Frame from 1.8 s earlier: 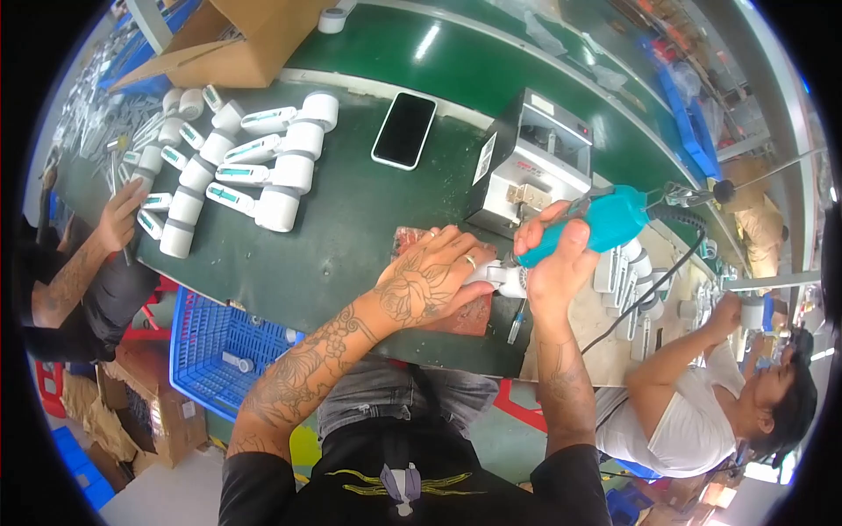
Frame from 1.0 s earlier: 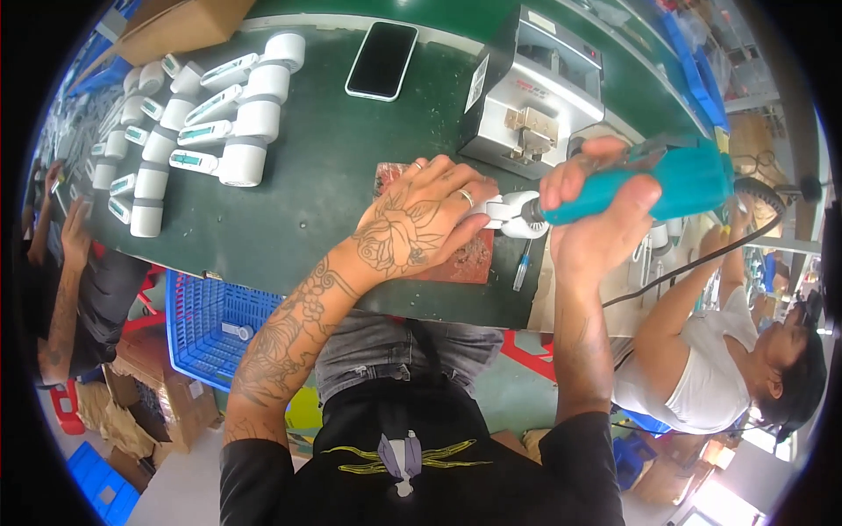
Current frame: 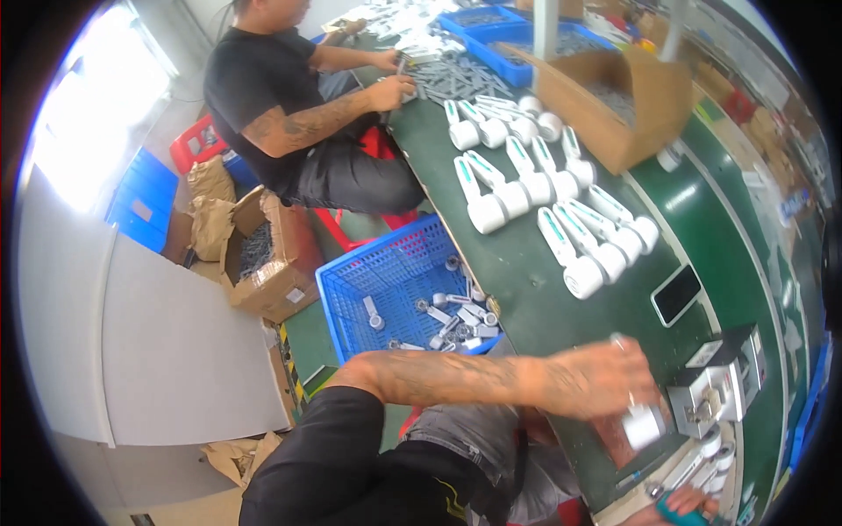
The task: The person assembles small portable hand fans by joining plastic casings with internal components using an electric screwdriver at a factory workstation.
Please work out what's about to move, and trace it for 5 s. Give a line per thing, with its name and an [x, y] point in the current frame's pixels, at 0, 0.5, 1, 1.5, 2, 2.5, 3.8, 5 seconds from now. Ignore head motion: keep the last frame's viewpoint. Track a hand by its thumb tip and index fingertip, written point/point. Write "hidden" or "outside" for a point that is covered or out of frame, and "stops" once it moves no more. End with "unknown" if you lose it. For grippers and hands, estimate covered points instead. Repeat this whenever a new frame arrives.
teal electric screwdriver: [684, 515] [656, 509] outside outside outside [716, 487] [756, 460] [735, 443]
white handheld fan: [638, 418] [419, 148] [439, 130] [468, 105] stops
white handheld fan: hidden hidden [711, 438] [707, 448] [685, 476] [667, 453] [673, 448] [672, 441]
left hand: [619, 400]/[642, 392] [397, 140]/[412, 131] [522, 173]/[530, 154] [703, 454]/[695, 466] [653, 472]/[671, 464] [643, 457]/[659, 444] [651, 445]/[660, 432] [652, 447]/[667, 427]
right hand: outside/[704, 505] outside/[670, 491] outside/[660, 496] outside outside/[665, 524] [722, 504]/[718, 451] [770, 465]/[758, 425] [737, 439]/[718, 423]

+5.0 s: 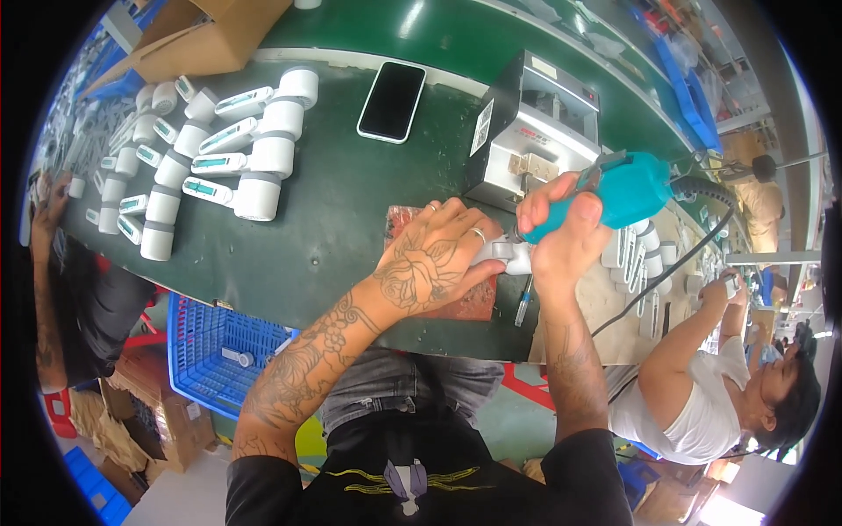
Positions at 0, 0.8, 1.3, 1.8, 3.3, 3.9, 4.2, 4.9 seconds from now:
teal electric screwdriver: [603, 199] [623, 169] [622, 240] [596, 244] hidden [563, 296] [566, 358] [624, 359]
white handheld fan: [505, 255] [509, 257] [503, 253] [513, 247] [124, 221] [109, 205] stops
left hand: [497, 268]/[494, 234] [484, 258]/[492, 233] [490, 262]/[488, 237] [493, 264]/[497, 228] [119, 240]/[116, 226] [178, 250]/[167, 230] [465, 298]/[460, 250] [586, 257]/[571, 234]
right hand: [599, 196]/[554, 189] [614, 159]/[577, 151] [620, 245]/[564, 206] [664, 233]/[594, 221] [584, 352]/[538, 299] [525, 314]/[539, 292] [553, 375]/[534, 314] [600, 369]/[600, 329]

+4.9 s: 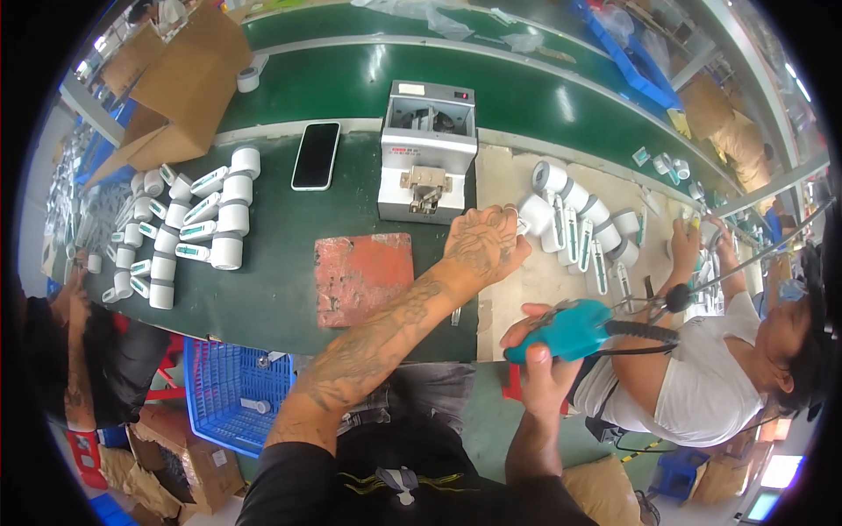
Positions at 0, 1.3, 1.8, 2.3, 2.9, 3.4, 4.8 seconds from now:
teal electric screwdriver: [562, 334] [479, 168] [464, 186] [499, 151] [489, 192] [476, 216] [502, 330]
white handheld fan: [530, 218] [347, 245] [340, 246] [348, 250] [353, 251] [349, 251] [96, 256]
left hand: [522, 244]/[503, 226] [401, 257]/[410, 242] [403, 258]/[407, 250] [399, 258]/[408, 242] [400, 256]/[409, 242] [405, 258]/[408, 248] [114, 254]/[107, 227]
right hand: [527, 348]/[532, 309] [455, 161]/[441, 162] [442, 183]/[432, 190] [469, 138]/[454, 140] [464, 179]/[444, 179] [449, 215]/[441, 217] [501, 357]/[467, 309]

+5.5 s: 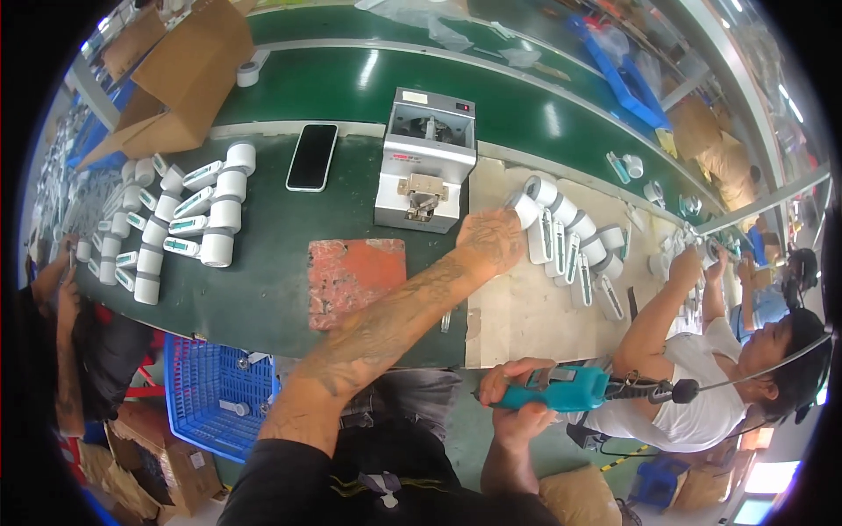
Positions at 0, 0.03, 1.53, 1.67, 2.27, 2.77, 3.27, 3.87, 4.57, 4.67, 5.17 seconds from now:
teal electric screwdriver: [555, 393] [555, 390] [466, 235] [466, 235] [493, 220] [516, 207] [481, 152] [467, 194] [483, 182] [499, 154] [491, 179]
white handheld fan: [521, 214] [521, 218] [399, 285] [400, 285] [403, 291] [412, 278] [407, 269] stops
left hand: [521, 247]/[507, 226] [515, 246]/[501, 226] [398, 299]/[390, 275] [398, 301]/[388, 278] [396, 306]/[388, 285] [399, 292]/[396, 273] [397, 269]/[402, 253] stops
right hand: [539, 418]/[508, 362] [539, 414]/[508, 359] [465, 249]/[427, 204] [462, 248]/[424, 201] unknown

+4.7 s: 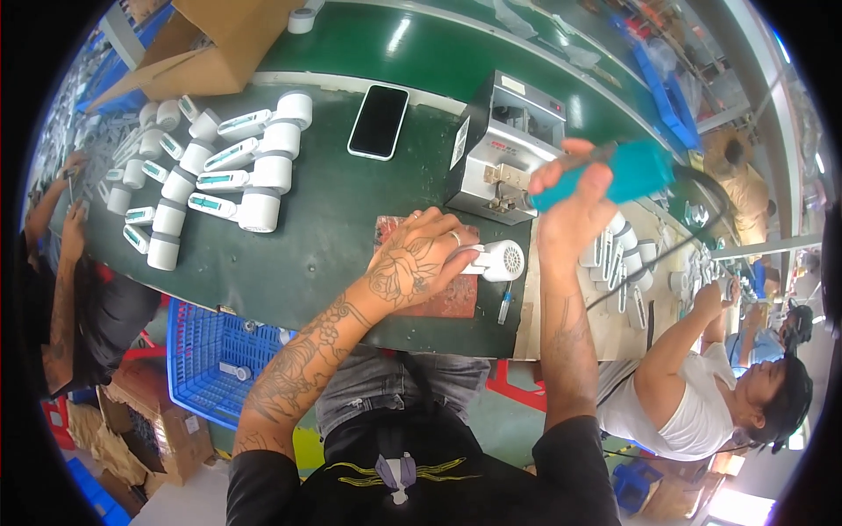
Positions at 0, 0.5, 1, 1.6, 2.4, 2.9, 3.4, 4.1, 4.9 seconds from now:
teal electric screwdriver: [608, 176] [594, 196] [571, 241] [571, 266] [514, 311] [539, 318] [562, 323] [609, 349] [591, 163]
white handheld fan: [491, 260] [490, 261] [481, 263] [480, 276] [126, 266] [124, 229] [111, 237] [111, 237] hidden
white handheld fan: hidden hidden hidden [565, 223] [565, 223] [565, 223] [565, 223] [571, 242] [487, 260]
left hand: [467, 258]/[471, 242] [467, 254]/[471, 240] [466, 258]/[470, 242] [454, 271]/[469, 251] [129, 295]/[122, 275] [117, 246]/[115, 226] [372, 302]/[368, 256] [560, 260]/[552, 238] [460, 255]/[467, 242]
right hand: [601, 159]/[565, 149] [593, 180]/[551, 174] [569, 251]/[527, 221] [549, 278]/[520, 247] [622, 310]/[553, 268] [580, 278]/[517, 252] [545, 335]/[534, 289] [594, 357]/[587, 319] [573, 145]/[546, 141]

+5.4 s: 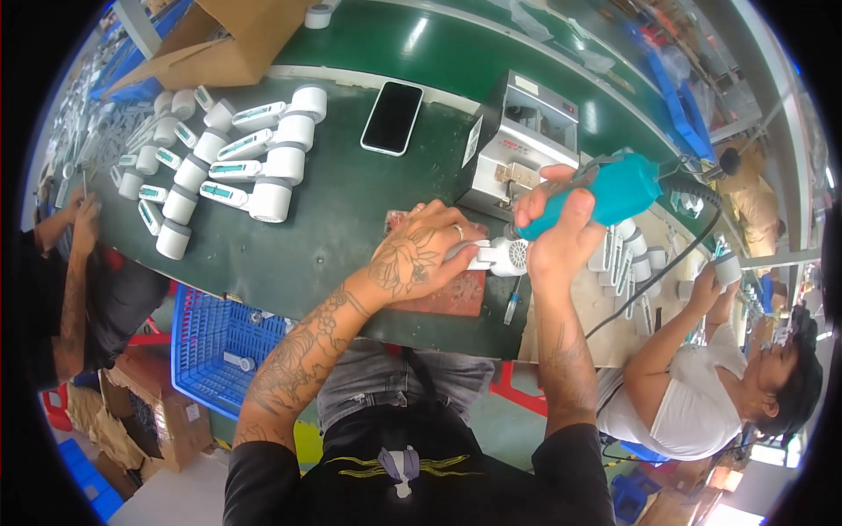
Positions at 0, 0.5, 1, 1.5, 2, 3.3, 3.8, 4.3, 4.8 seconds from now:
teal electric screwdriver: [595, 197] [571, 207] [610, 191] [600, 191] [574, 238] hidden [524, 314] [555, 329] [603, 383]
white handheld fan: [496, 256] [489, 262] [498, 257] [497, 254] [490, 260] [125, 243] [139, 211] [125, 198] [125, 198]
left hand: [470, 250]/[478, 239] [470, 254]/[477, 240] [467, 255]/[481, 238] [467, 251]/[477, 237] [468, 256]/[479, 240] [128, 261]/[124, 259] [122, 226]/[120, 206] [324, 183]/[316, 120] [593, 287]/[574, 261]
right hand: [582, 186]/[545, 174] [557, 198]/[525, 196] [592, 176]/[563, 165] [591, 172]/[558, 172] [560, 234]/[531, 219] [596, 290]/[543, 262] [543, 321]/[495, 271] [549, 343]/[525, 295] [591, 402]/[567, 352]

